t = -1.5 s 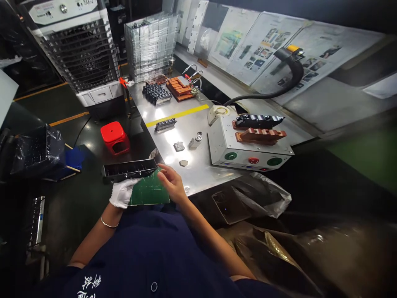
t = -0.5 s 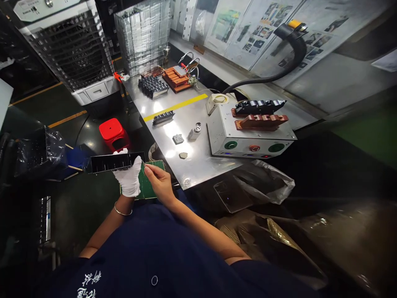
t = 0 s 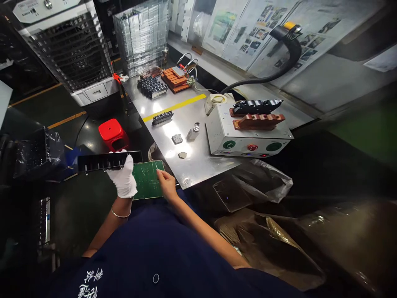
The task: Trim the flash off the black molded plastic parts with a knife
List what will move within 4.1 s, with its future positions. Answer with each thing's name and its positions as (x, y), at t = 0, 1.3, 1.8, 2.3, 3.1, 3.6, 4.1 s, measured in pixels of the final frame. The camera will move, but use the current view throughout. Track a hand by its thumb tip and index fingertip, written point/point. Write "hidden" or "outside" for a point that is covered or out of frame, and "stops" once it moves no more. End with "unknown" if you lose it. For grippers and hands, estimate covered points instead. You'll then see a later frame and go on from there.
black molded plastic part: (110, 161) hidden (135, 158) (142, 167) (139, 182) (140, 191) hidden
small trimming knife: (157, 169) (160, 160) (152, 182) (154, 158) (166, 160) (165, 164) (156, 153)
right hand: (155, 170)/(151, 172) (160, 162)/(157, 164) (154, 183)/(151, 182) (155, 159)/(153, 159) (169, 162)/(166, 161) (168, 167)/(165, 164) (159, 153)/(159, 162)

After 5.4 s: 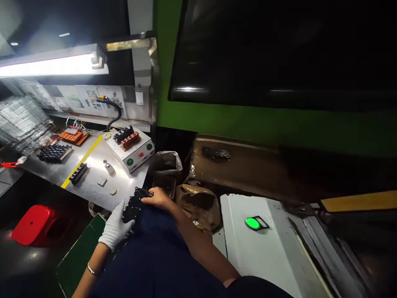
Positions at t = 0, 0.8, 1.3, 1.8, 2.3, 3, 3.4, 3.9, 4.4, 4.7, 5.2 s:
black molded plastic part: (133, 209) (173, 198) (193, 193) (180, 169) (181, 165) (174, 158) (167, 153) (107, 190) (61, 238) (49, 248) (56, 246)
black molded plastic part: (216, 153) (216, 153) (201, 162) (136, 141) (132, 140) stops
small trimming knife: (148, 193) (185, 199) (206, 202) (194, 172) (197, 169) (194, 161) (188, 157) (132, 179) (76, 236) (64, 247) (70, 228)

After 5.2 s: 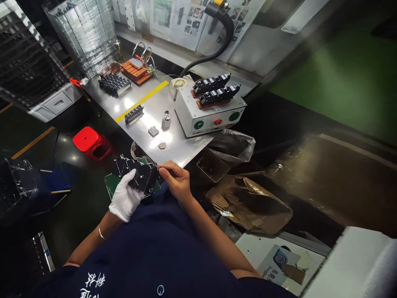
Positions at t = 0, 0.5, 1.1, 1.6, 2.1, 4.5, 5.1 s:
black molded plastic part: (136, 174) (144, 173) (148, 172) (140, 172) (138, 175) (132, 165) (125, 168)
small trimming knife: (159, 167) (171, 159) (164, 164) (162, 189) (161, 182) (161, 171) (144, 178)
left hand: (135, 171)/(139, 165) (141, 172)/(145, 163) (146, 175)/(146, 173) (141, 180)/(142, 174) (140, 177)/(142, 175) (113, 161)/(129, 160) (133, 169)/(132, 162)
right hand: (159, 169)/(156, 169) (172, 159)/(168, 162) (168, 163)/(164, 169) (160, 200)/(169, 193) (157, 190)/(164, 189) (145, 178)/(147, 169) (144, 180)/(145, 183)

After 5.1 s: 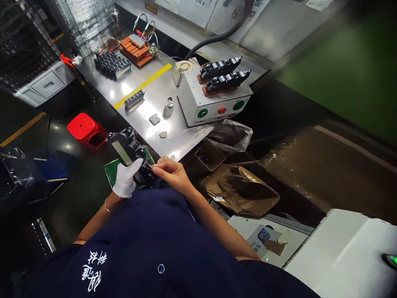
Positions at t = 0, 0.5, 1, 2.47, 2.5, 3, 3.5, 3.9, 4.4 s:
black molded plastic part: (132, 156) (132, 157) (137, 156) (144, 161) (144, 161) (138, 160) (132, 158) (131, 160) hidden
small trimming knife: (153, 166) (152, 167) (165, 164) (169, 169) (167, 173) (160, 168) (157, 164) (156, 161) (152, 156)
left hand: (142, 158)/(139, 150) (140, 155)/(139, 150) (140, 156)/(141, 153) (147, 163)/(151, 161) (148, 164)/(151, 161) (144, 156)/(150, 158) (133, 154)/(140, 153) (130, 156)/(135, 152) unknown
right hand: (154, 169)/(154, 172) (154, 171)/(154, 172) (165, 164)/(163, 166) (174, 171)/(169, 178) (171, 176)/(169, 180) (155, 178)/(167, 177) (148, 166)/(156, 166) (150, 160)/(156, 163) (152, 155)/(157, 156)

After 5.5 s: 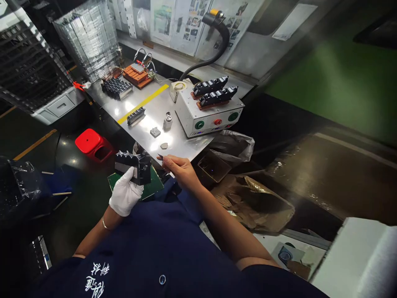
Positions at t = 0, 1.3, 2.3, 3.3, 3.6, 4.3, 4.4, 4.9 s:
black molded plastic part: (133, 167) (133, 166) (134, 167) (120, 165) (118, 166) (125, 168) stops
small trimming knife: (161, 157) (153, 161) (154, 163) (152, 171) (153, 170) (158, 169) stops
left hand: (129, 171)/(132, 159) (130, 166)/(132, 155) (132, 167)/(137, 157) (137, 172)/(130, 161) (138, 173)/(130, 160) (141, 170)/(139, 171) stops
right hand: (164, 158)/(163, 169) (154, 162)/(147, 163) (156, 166)/(149, 168) (154, 172)/(150, 179) (154, 171)/(152, 178) (158, 169)/(154, 171) (157, 170)/(155, 173) (157, 171)/(156, 175)

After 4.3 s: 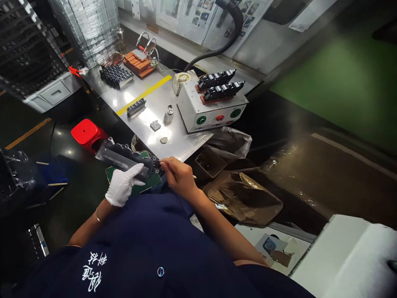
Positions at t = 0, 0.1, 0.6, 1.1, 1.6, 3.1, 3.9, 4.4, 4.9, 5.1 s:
black molded plastic part: (127, 161) (128, 162) (128, 163) (139, 165) (144, 167) (149, 174) (145, 194) (148, 192) stops
small trimming knife: (161, 163) (161, 164) (160, 166) (164, 173) (167, 174) (173, 184) (166, 179) (162, 168) (158, 174) (158, 175)
left hand: (144, 164)/(141, 165) (145, 165)/(142, 166) (147, 166)/(143, 167) (149, 169)/(148, 170) (152, 169)/(154, 170) (143, 159)/(149, 163) (153, 175)/(152, 180) (154, 178)/(153, 181) (150, 174)/(150, 177) (151, 174)/(150, 177)
right hand: (162, 164)/(158, 165) (161, 165)/(158, 168) (160, 166)/(159, 170) (160, 180)/(168, 184) (164, 179)/(172, 179) (158, 185)/(153, 167) (160, 180)/(156, 181) (163, 167)/(161, 173) (161, 174)/(162, 184) (162, 175)/(163, 184)

